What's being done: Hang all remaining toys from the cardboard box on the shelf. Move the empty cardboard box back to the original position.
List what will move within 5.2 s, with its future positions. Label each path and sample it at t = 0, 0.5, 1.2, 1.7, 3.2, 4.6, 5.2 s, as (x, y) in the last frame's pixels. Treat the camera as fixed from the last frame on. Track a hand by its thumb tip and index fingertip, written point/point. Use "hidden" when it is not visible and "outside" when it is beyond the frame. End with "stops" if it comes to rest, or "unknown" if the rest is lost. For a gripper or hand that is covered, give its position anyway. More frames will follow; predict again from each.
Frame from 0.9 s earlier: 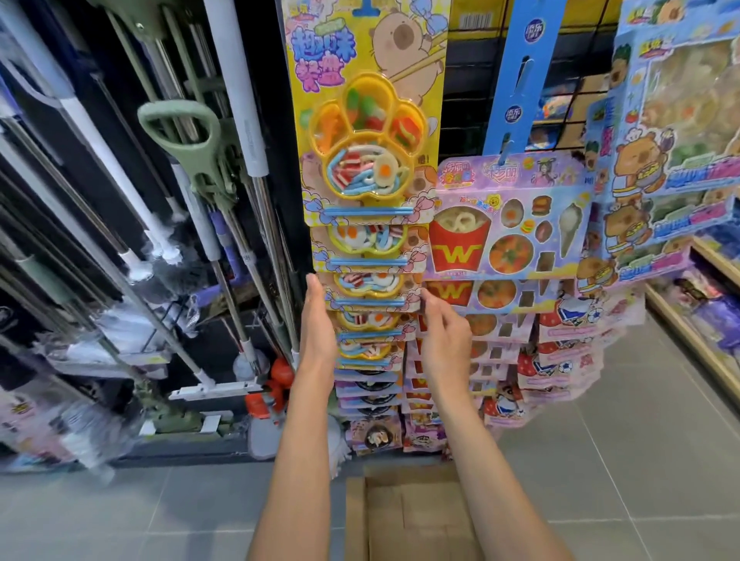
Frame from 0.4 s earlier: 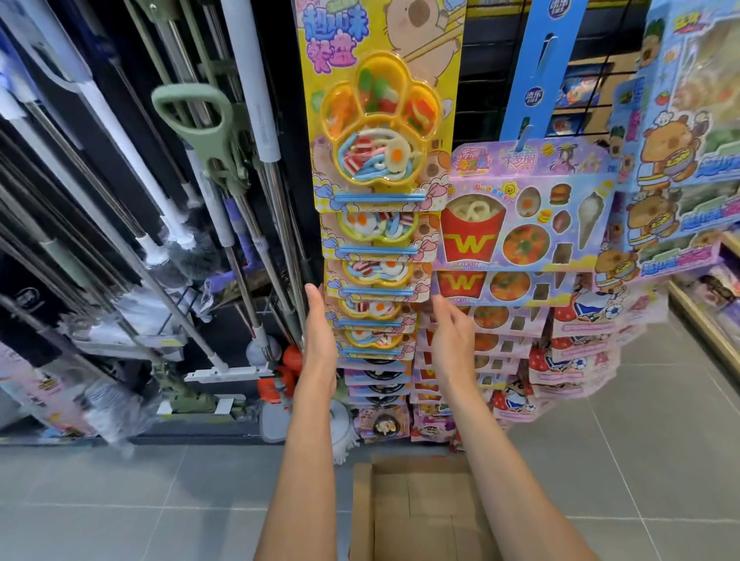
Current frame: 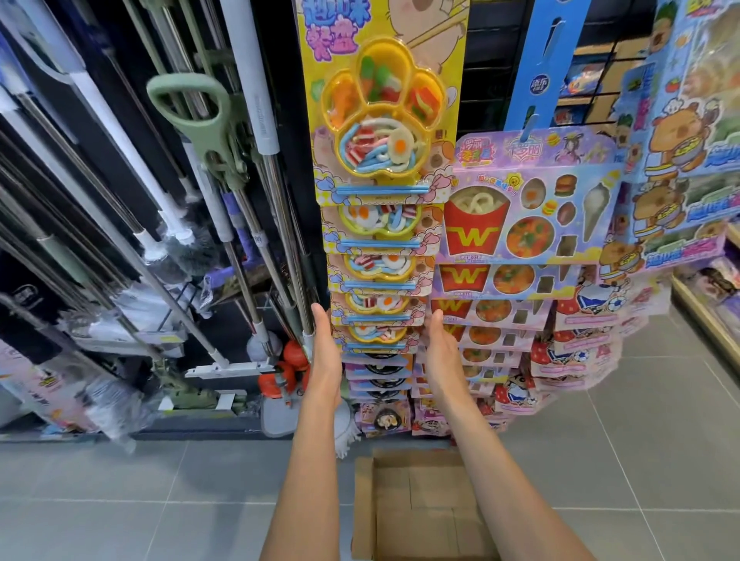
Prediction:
open brown cardboard box: (422, 507) (422, 507) (422, 507) (422, 507) (422, 507) (422, 507) (502, 550)
left hand: (319, 299)/(335, 301) (328, 311)/(335, 317) (334, 321)/(339, 329) (328, 335)/(337, 344) (348, 412)/(361, 426) (434, 554)/outside outside
right hand: (436, 308)/(417, 309) (435, 320)/(432, 319) (439, 343)/(422, 336) (435, 341)/(424, 334) (460, 421)/(434, 437) outside outside

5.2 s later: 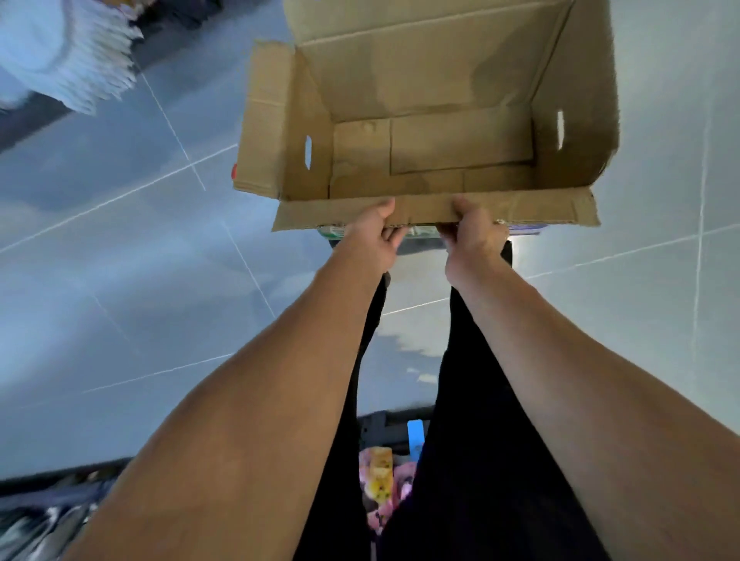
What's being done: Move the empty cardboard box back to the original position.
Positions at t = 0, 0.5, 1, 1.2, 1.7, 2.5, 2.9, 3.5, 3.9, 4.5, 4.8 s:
open brown cardboard box: (428, 121) outside hidden hidden hidden hidden hidden hidden hidden hidden hidden
left hand: (408, 204)/(400, 208) outside unknown
right hand: (449, 206)/(468, 213) outside unknown

